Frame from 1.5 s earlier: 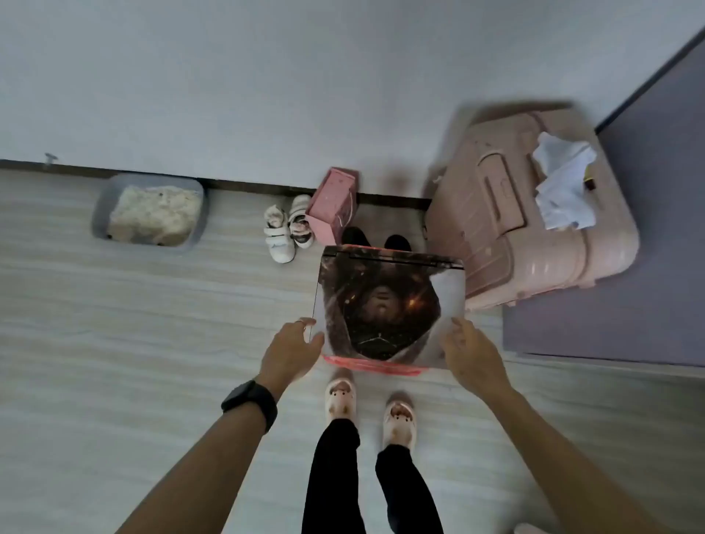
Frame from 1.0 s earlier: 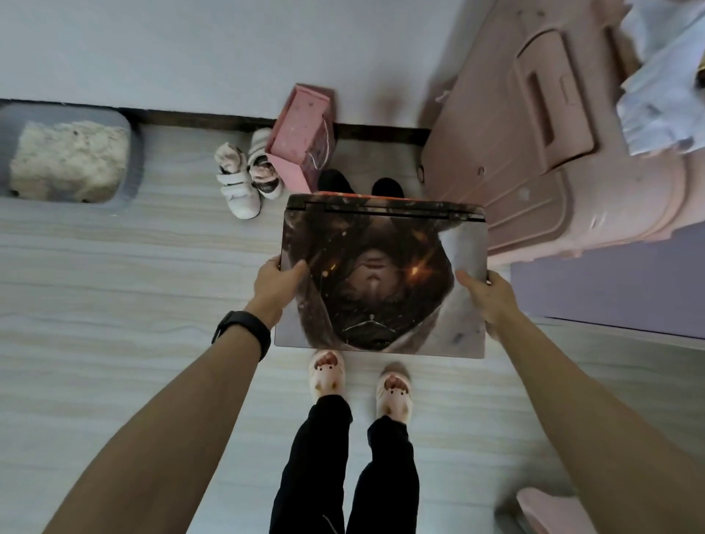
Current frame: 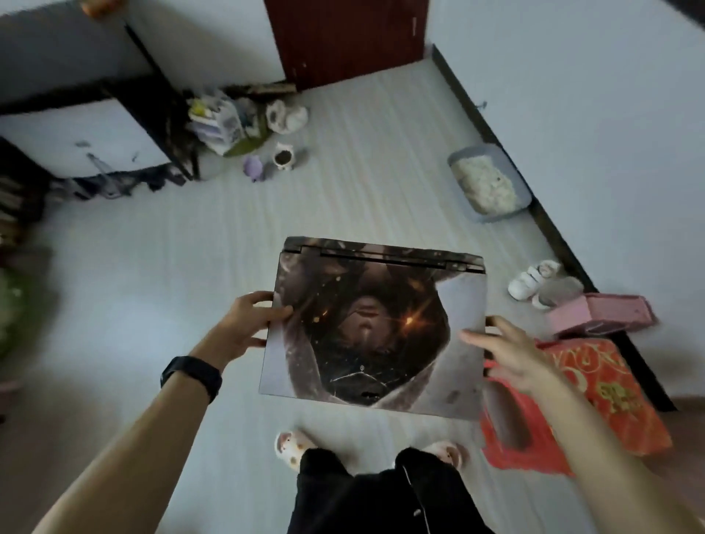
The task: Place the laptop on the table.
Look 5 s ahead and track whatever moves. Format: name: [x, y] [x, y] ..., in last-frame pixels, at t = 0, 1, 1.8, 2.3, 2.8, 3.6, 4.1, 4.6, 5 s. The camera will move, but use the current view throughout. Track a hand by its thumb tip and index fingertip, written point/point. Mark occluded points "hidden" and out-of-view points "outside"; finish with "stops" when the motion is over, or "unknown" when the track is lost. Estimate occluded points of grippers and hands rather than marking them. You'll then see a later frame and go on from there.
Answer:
laptop with printed portrait lid: [377, 326] outside outside outside outside outside outside outside outside
left hand: [293, 313]/[284, 302] outside outside outside outside outside outside outside outside
right hand: [458, 336]/[466, 329] [41, 201]/[58, 195] outside outside outside outside/[13, 52] outside/[15, 53] outside outside

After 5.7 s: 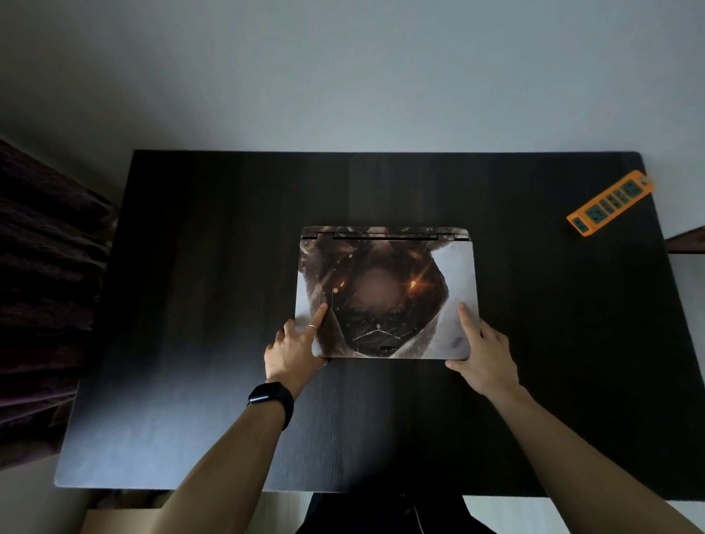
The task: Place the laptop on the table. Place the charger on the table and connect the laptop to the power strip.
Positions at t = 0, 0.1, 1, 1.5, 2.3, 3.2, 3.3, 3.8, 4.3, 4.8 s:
laptop with printed portrait lid: [388, 292] [388, 293] [380, 268] stops
left hand: [328, 358]/[319, 301] [329, 359]/[320, 301] [320, 401]/[318, 375] outside outside outside outside outside outside outside
right hand: [446, 360]/[466, 299] [445, 362]/[466, 299] [402, 402]/[396, 370] outside outside outside outside outside outside outside

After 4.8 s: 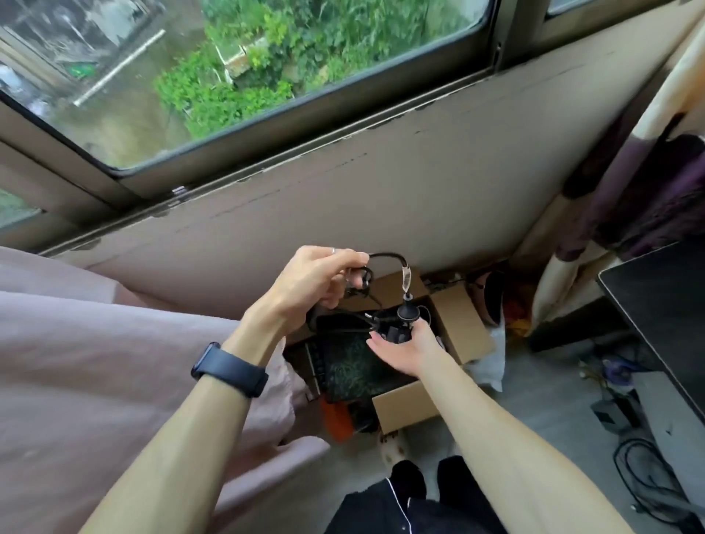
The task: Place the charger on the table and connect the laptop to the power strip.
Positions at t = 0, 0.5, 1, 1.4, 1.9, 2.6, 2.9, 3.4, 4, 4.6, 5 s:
black laptop charger with cables: [386, 325] [354, 304] [558, 315] outside outside outside outside outside outside outside outside
left hand: [366, 257]/[355, 283] [320, 218]/[306, 255] [454, 192]/[459, 221] outside outside unknown
right hand: [400, 309]/[385, 328] [347, 310]/[334, 324] [587, 359]/[574, 361] outside unknown

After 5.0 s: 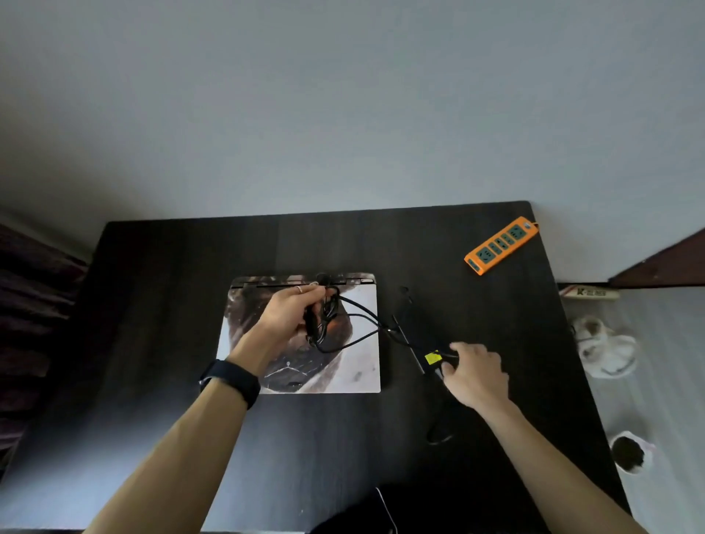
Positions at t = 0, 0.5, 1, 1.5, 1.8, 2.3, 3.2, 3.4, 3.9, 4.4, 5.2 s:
black laptop charger with cables: [420, 341] [420, 344] [419, 343] [416, 344] [416, 342] [417, 338] [431, 336] [432, 334] [422, 321] [418, 231] [396, 227]
left hand: [323, 292]/[332, 296] [325, 316]/[332, 317] [310, 357]/[313, 363] [294, 324]/[298, 323] [288, 321]/[296, 318] [263, 306]/[271, 303] [410, 330]/[385, 339] [401, 314]/[411, 325] [357, 267]/[356, 289] [276, 203]/[281, 217] [298, 252]/[306, 250]
right hand: [442, 363]/[450, 349] [377, 311]/[385, 311] [409, 245]/[403, 257] [411, 286]/[411, 306] [422, 292]/[419, 307] [501, 274]/[490, 275] [519, 339]/[511, 337] [507, 347]/[530, 337] [407, 351]/[424, 307] [402, 251]/[434, 250] [337, 246]/[340, 225]

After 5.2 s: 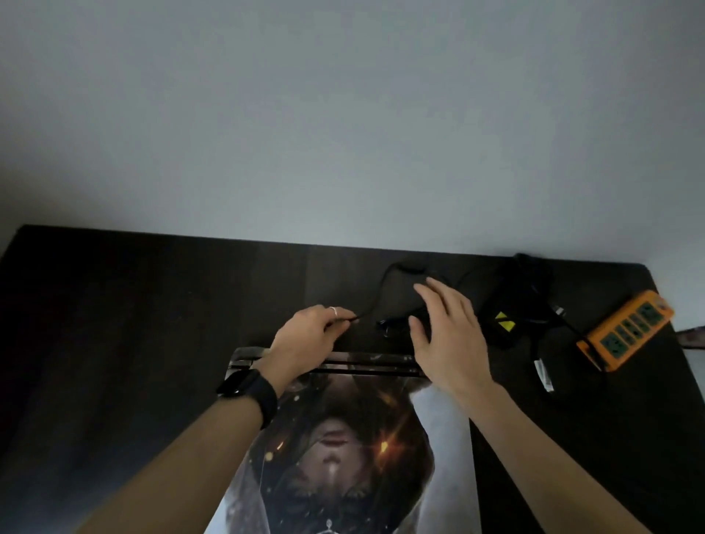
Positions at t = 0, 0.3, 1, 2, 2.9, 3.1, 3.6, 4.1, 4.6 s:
laptop with printed portrait lid: [347, 446] [347, 446] [347, 446] [344, 463] [352, 479] [351, 478] [354, 480] [356, 481] [347, 485]
black laptop charger with cables: [515, 305] [514, 306] [516, 305] [525, 309] [529, 317] [532, 317] [535, 316] [537, 313] [528, 305]
left hand: [346, 320]/[355, 315] [356, 332]/[360, 329] [372, 312]/[372, 307] [361, 396]/[341, 353] [367, 418]/[357, 365] [369, 422]/[360, 366] [374, 423]/[365, 365] [373, 420]/[364, 366] [366, 410]/[358, 362]
right hand: [413, 319]/[419, 287] [393, 329]/[392, 325] [414, 306]/[409, 283] [392, 317]/[389, 314] [407, 353]/[392, 337] [411, 360]/[391, 347] [418, 369]/[399, 349] [405, 411]/[395, 357] [429, 341]/[431, 342]

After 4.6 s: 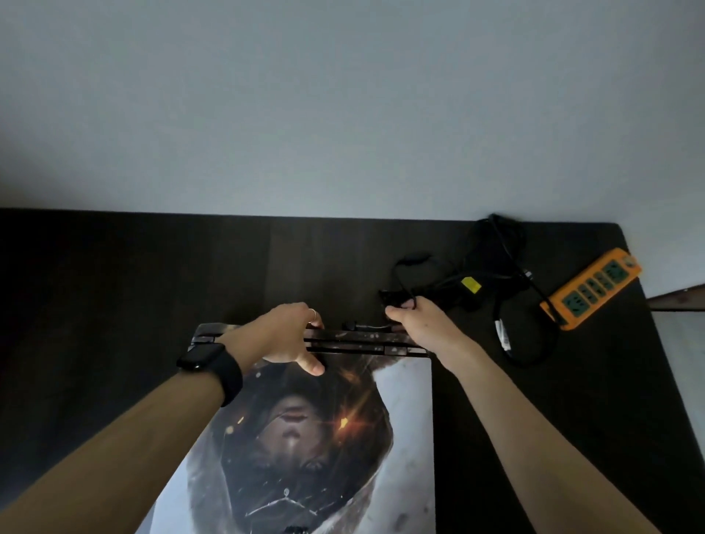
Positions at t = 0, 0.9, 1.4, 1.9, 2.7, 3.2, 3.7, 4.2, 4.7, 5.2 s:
laptop with printed portrait lid: [303, 440] [368, 392] stops
black laptop charger with cables: [485, 264] [487, 268] [494, 253] [496, 250] [496, 259] [488, 261] [496, 257] stops
orange power strip: [590, 288] [590, 288] [590, 288] [590, 288] [590, 288] [583, 283] [579, 301] stops
left hand: [323, 372]/[320, 327] [359, 325]/[359, 289] [499, 303]/[532, 253] [439, 280]/[477, 260] [616, 333]/[596, 325] [570, 301]/[562, 287] [553, 288]/[552, 273] [550, 285]/[552, 271] [571, 286]/[564, 272] [576, 287]/[569, 281]
right hand: [386, 304]/[392, 306] [485, 330]/[506, 318] [504, 355]/[524, 319] outside/[690, 311] [586, 351]/[573, 351] [592, 304]/[606, 256] [577, 313]/[594, 283] stops

